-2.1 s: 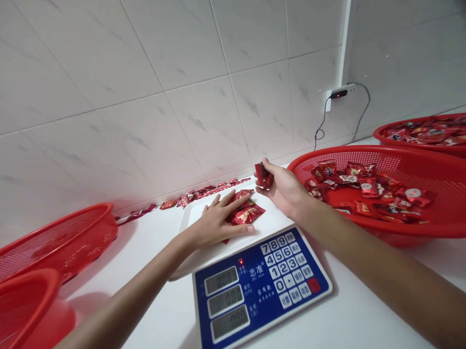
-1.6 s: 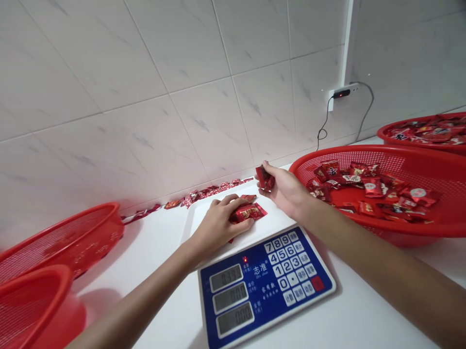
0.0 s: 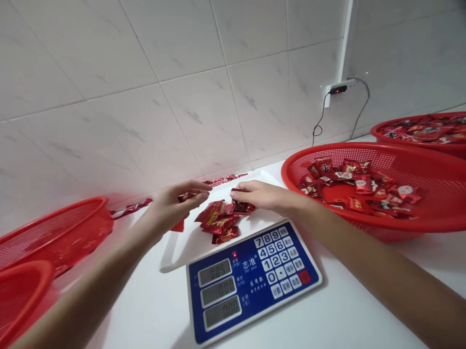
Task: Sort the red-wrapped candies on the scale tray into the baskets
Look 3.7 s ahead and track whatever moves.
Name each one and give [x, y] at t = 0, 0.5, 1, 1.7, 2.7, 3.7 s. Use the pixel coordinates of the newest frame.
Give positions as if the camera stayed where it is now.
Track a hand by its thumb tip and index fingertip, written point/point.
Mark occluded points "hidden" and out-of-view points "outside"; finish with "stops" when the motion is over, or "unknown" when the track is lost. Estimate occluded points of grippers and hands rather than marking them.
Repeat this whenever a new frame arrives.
pile of red-wrapped candies: [218, 221] [230, 219] [227, 213] [181, 195] [193, 231] [206, 232]
small bunch of dark red candies: [242, 206] [246, 196] [250, 188] [252, 187] [248, 191] [247, 195]
left hand: [213, 198]/[214, 197] [241, 234]/[240, 204] [236, 212]/[240, 208] [199, 187]/[190, 198] [213, 232]/[210, 228] [217, 239]/[216, 234]
right hand: [226, 197]/[235, 206] [231, 183]/[239, 193] [239, 171]/[244, 182] [239, 172]/[243, 184] [236, 177]/[239, 189] [233, 181]/[239, 192]

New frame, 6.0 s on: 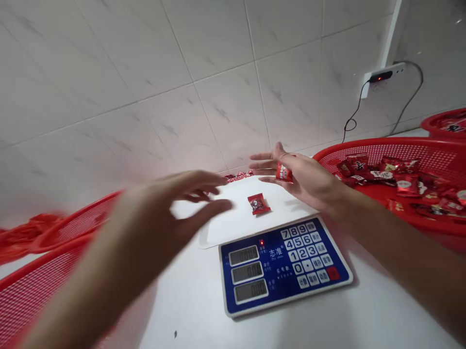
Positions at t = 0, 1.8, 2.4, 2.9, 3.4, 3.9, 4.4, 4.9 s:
handful of red-wrapped candies: hidden [410, 192] [420, 201] [275, 173] [270, 182] [274, 188] [280, 171] [279, 168]
red candy with round emblem: hidden hidden hidden [250, 149] [244, 177] [245, 178] [233, 174] [245, 174]

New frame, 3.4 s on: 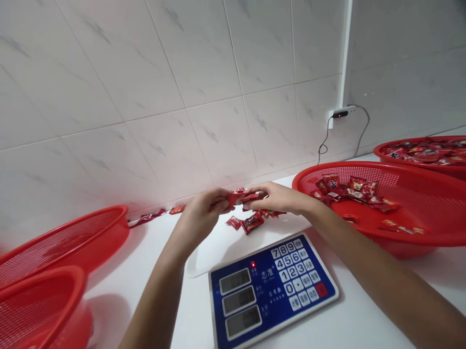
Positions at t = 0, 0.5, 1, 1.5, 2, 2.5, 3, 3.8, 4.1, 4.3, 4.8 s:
handful of red-wrapped candies: [261, 204] [264, 209] [269, 193] [268, 191] [264, 189] [265, 189] [266, 189] [263, 195] [266, 211] [265, 206] [265, 198]
red candy with round emblem: [236, 198] [237, 199] [227, 196] [237, 196] [252, 215] stops
dark red candy with white label: hidden hidden hidden hidden hidden [235, 202] [231, 209] [235, 235] stops
dark red wrapped candy: hidden hidden hidden hidden hidden hidden hidden [257, 178] [244, 193] [233, 189] [230, 195]
orange-red wrapped candy: hidden hidden hidden hidden hidden hidden hidden hidden hidden [247, 192] [254, 185]
left hand: [232, 202]/[238, 202] [240, 202]/[242, 200] [229, 191]/[227, 193] [237, 200]/[236, 197] [238, 199]/[233, 186] [237, 207]/[233, 214] [235, 212]/[233, 212] [240, 216]/[237, 202] [249, 200]/[244, 200] [241, 193]/[239, 190] [237, 195]/[238, 194]
right hand: [243, 209]/[235, 203] [242, 214]/[238, 210] [245, 194]/[246, 193] [248, 186]/[251, 189] [245, 182]/[247, 196] [248, 177]/[248, 187] [248, 177]/[246, 187] [243, 188]/[243, 196] [240, 201]/[242, 207] [240, 195]/[241, 200] [245, 183]/[247, 189]

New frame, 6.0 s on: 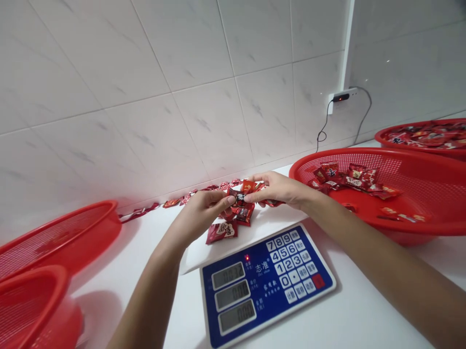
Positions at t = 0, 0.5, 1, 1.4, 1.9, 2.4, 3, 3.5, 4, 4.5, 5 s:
red and black wrapped candy: [238, 198] [239, 197] [219, 195] hidden hidden hidden hidden hidden hidden hidden hidden
orange-red wrapped candy: [249, 186] [249, 185] [249, 181] [239, 182] [231, 188] [231, 190] [231, 187] [231, 193] [232, 211] stops
red candy with white circle: hidden hidden hidden hidden hidden hidden hidden hidden [252, 192] [243, 192] [238, 193]
left hand: [237, 196]/[228, 215] [237, 195]/[227, 216] [213, 197]/[219, 197] [235, 190]/[235, 183] [231, 185]/[227, 194] [231, 187]/[226, 195] [222, 181]/[223, 179] [230, 195]/[227, 197] [254, 202]/[248, 191] [247, 190]/[244, 185] [236, 194]/[234, 191]
right hand: [243, 203]/[239, 190] [242, 202]/[238, 190] [243, 181]/[244, 187] [235, 191]/[237, 194] [233, 194]/[241, 199] [231, 197]/[239, 198] [233, 189]/[242, 190] [245, 186]/[243, 182] [237, 173]/[235, 174] [238, 174]/[237, 172] [242, 187]/[241, 188]

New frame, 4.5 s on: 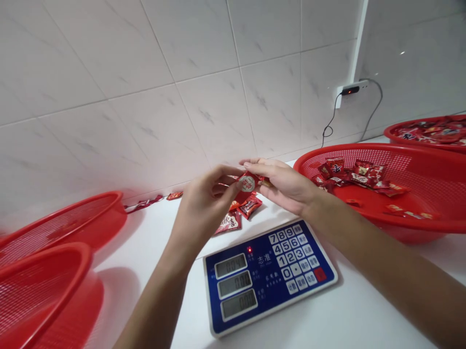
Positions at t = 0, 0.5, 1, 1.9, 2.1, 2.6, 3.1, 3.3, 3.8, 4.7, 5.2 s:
red candy with white circle: [247, 184] [241, 186] [224, 184] [248, 196] stops
red candy with gold edges: hidden hidden hidden [263, 171] [259, 173] [249, 175] [239, 181] [243, 192] [214, 190] [211, 213] [211, 213]
left hand: [251, 183]/[248, 177] [239, 186]/[237, 183] [226, 184]/[232, 186] [241, 185]/[238, 184] [250, 187]/[246, 183] [242, 180]/[246, 177] [246, 185]/[239, 193] [247, 193]/[242, 198] [222, 190]/[216, 191] [217, 179]/[211, 179] [241, 195]/[231, 171]
right hand: [242, 167]/[240, 164] [245, 180]/[244, 180] [250, 174]/[247, 170] [256, 172]/[246, 155] [250, 170]/[243, 154] [245, 165]/[238, 164] [233, 189]/[226, 188] [240, 194]/[233, 199] [270, 174]/[265, 161] [278, 164]/[271, 163] [282, 161]/[272, 162]

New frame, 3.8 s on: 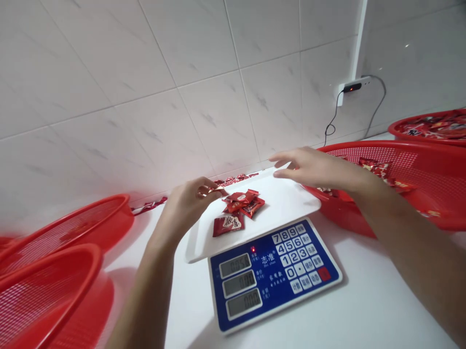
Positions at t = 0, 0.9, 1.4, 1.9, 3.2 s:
red candy with gold edges: [218, 191] [215, 214] [215, 214] hidden hidden
pile of assorted red candies: [240, 208] [240, 208] [240, 208] [253, 201] [254, 189]
left hand: [226, 192]/[220, 192] [220, 181]/[215, 181] [244, 196]/[234, 172] [270, 210]/[254, 189] [257, 188]/[261, 191]
right hand: [272, 175]/[267, 161] [280, 164]/[273, 163] [283, 162]/[274, 163] [286, 159]/[279, 159] [281, 171]/[275, 169]

